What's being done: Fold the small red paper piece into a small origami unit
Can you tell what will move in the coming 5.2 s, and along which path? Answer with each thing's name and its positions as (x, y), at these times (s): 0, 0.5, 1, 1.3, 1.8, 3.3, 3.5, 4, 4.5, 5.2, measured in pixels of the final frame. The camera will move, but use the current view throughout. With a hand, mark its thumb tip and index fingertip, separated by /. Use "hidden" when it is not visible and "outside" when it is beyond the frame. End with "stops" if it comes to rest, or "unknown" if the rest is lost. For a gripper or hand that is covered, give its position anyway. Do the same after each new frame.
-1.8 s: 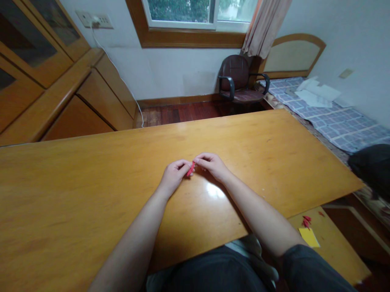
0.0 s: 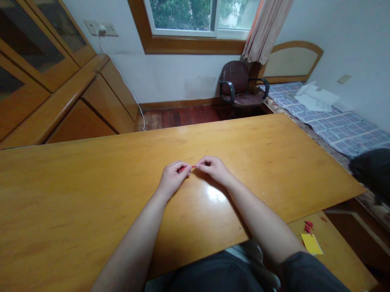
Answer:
left hand: (190, 168)/(191, 171) (190, 168)/(190, 171) (190, 166)/(190, 168) (187, 164)/(187, 166) (184, 161)/(184, 161) (189, 166)/(187, 168) (191, 167)/(188, 170) stops

